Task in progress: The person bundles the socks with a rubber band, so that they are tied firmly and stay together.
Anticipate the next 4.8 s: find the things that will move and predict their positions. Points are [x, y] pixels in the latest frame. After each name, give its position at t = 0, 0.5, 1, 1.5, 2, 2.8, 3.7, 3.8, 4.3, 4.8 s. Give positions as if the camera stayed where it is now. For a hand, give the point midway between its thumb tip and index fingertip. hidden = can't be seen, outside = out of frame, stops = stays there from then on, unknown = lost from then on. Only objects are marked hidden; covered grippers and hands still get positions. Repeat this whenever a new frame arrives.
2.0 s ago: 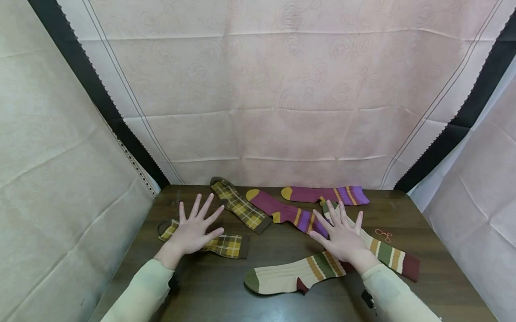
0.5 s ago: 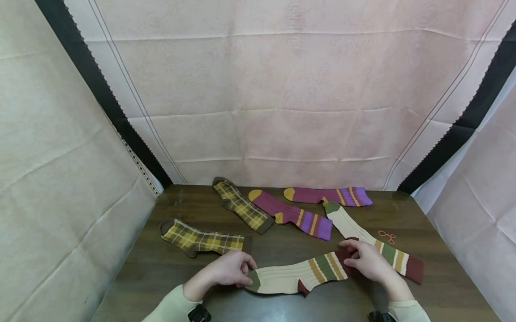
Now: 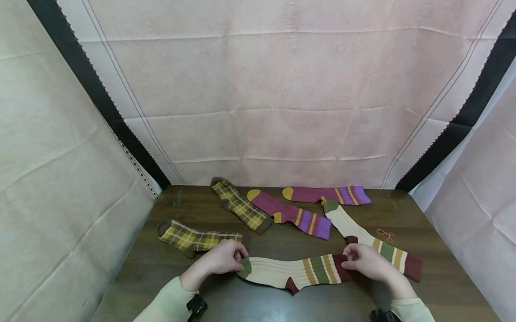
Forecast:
cream striped sock: [364, 237] [364, 237] [364, 237] [364, 237] [364, 237] [364, 237] [354, 234] [356, 234] [371, 250] [381, 259]
left hand: [243, 264] [239, 258] [240, 257] [240, 257] [253, 240] [289, 236] [306, 237] [307, 237] [312, 238] [314, 240]
right hand: [342, 262] [341, 265] [342, 266] [341, 265] [348, 241] [343, 235] [350, 243] [352, 242] [361, 255] [368, 262]

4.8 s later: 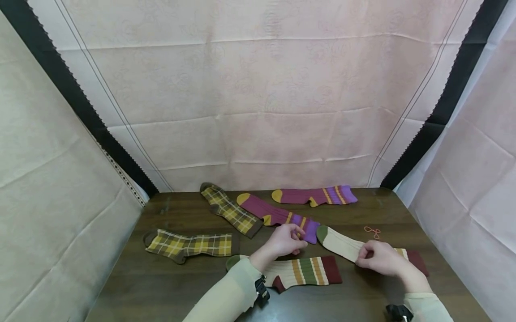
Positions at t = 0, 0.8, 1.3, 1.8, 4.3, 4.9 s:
left hand: [304, 241] [305, 242] [311, 242] [310, 242] [309, 242] [297, 228]
right hand: [356, 259] [343, 253] [341, 253] [354, 249] [409, 243] [397, 227]

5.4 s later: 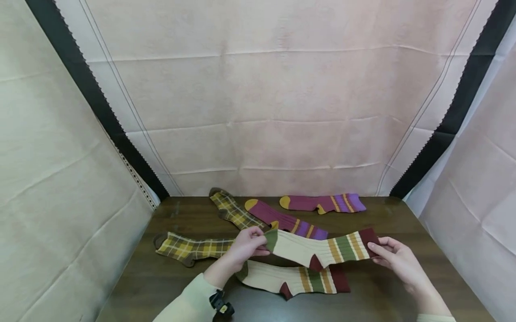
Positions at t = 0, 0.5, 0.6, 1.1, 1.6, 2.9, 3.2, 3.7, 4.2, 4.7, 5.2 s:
cream striped sock: [319, 250] [295, 263] [292, 265] [289, 270] [289, 273] [288, 271] [289, 271] [290, 271] [289, 270] [289, 269] [282, 268]
left hand: [264, 241] [240, 251] [237, 252] [235, 260] [236, 264] [234, 269] [236, 267] [238, 268] [237, 269] [237, 268] [224, 258]
right hand: [368, 245] [348, 258] [345, 260] [340, 270] [341, 272] [339, 272] [341, 275] [343, 279] [343, 273] [343, 268] [333, 247]

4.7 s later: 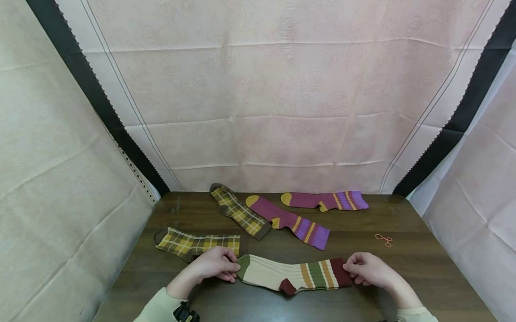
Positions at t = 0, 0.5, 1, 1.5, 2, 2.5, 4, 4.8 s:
left hand: [237, 266] [224, 256] [191, 237] [163, 231] [158, 230] [155, 231] [155, 234] [155, 235]
right hand: [345, 267] [334, 246] [303, 234] [271, 240] [243, 238] [239, 236] [239, 243] [239, 243]

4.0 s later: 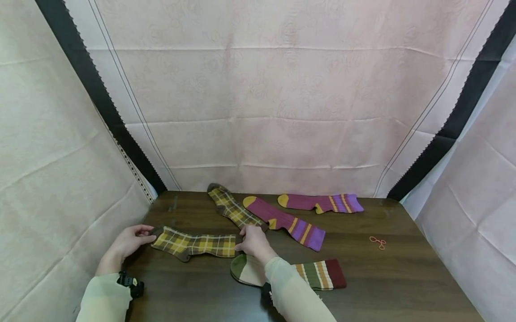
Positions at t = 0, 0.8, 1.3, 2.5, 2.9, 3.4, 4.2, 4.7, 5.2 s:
yellow plaid sock: [192, 244] [192, 244] [192, 244] [193, 232] [205, 228] [234, 243] [281, 264] [287, 268] [285, 272]
left hand: [152, 233] [152, 234] [151, 232] [149, 221] [159, 216] [190, 225] [235, 248] [241, 255] [240, 259]
right hand: [236, 242] [236, 243] [237, 244] [238, 226] [254, 222] [287, 235] [334, 255] [341, 263] [337, 267]

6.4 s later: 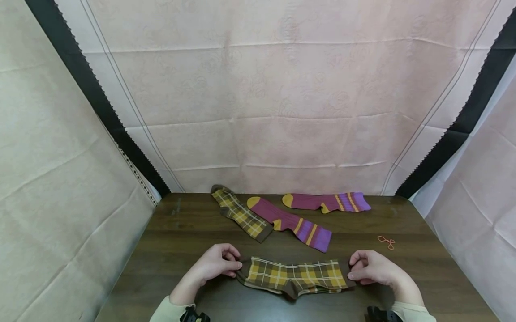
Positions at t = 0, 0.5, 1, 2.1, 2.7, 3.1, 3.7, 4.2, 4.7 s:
yellow plaid sock: [238, 211] [238, 211] [238, 211] [241, 216] [228, 233] [223, 234] stops
left hand: [239, 262] [237, 260] [234, 253] [236, 218] [227, 232] [213, 224] [186, 213] [186, 218] [184, 217]
right hand: [350, 271] [351, 269] [345, 253] [261, 238] [265, 233] stops

